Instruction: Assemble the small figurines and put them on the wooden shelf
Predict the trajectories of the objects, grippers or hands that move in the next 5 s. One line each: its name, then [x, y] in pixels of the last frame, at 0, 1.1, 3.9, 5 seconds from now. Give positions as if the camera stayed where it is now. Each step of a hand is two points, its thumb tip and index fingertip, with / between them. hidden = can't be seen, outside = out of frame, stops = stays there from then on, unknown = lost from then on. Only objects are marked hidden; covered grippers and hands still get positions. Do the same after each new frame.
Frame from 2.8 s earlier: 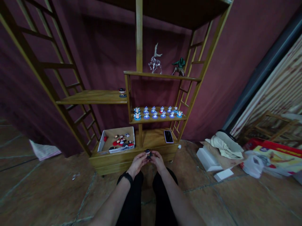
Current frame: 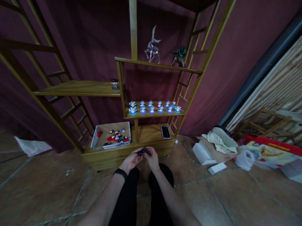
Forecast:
winking girl figurine with hair buns: [143, 152] [144, 150] [148, 149] [148, 149]
right hand: [145, 154]/[146, 149] [146, 151]/[146, 150] [150, 152]/[150, 150] [151, 152]/[150, 149]

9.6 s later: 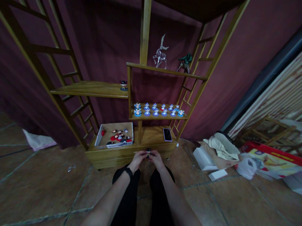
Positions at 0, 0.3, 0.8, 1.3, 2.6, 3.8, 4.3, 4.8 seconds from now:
winking girl figurine with hair buns: [149, 152] [148, 151] [148, 152] [148, 153] [117, 87] hidden [121, 90] [121, 90]
left hand: [149, 155]/[149, 154] [149, 154]/[149, 153] [149, 155]/[149, 153] [149, 155]/[148, 154] [121, 91]/[112, 84] unknown

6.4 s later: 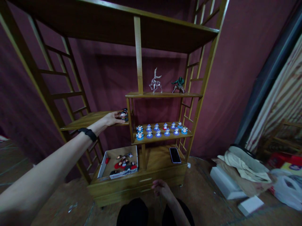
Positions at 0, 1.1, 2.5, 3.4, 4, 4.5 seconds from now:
left hand: [126, 123]/[126, 114] [125, 123]/[125, 115] [123, 128]/[117, 113] [119, 162]/[121, 158] [127, 159]/[128, 158] [133, 163]/[136, 161]
right hand: [155, 187]/[154, 184] [155, 190]/[154, 185] [156, 189]/[155, 185] [153, 187]/[151, 185] [138, 175]/[135, 175] [138, 176]/[135, 176]

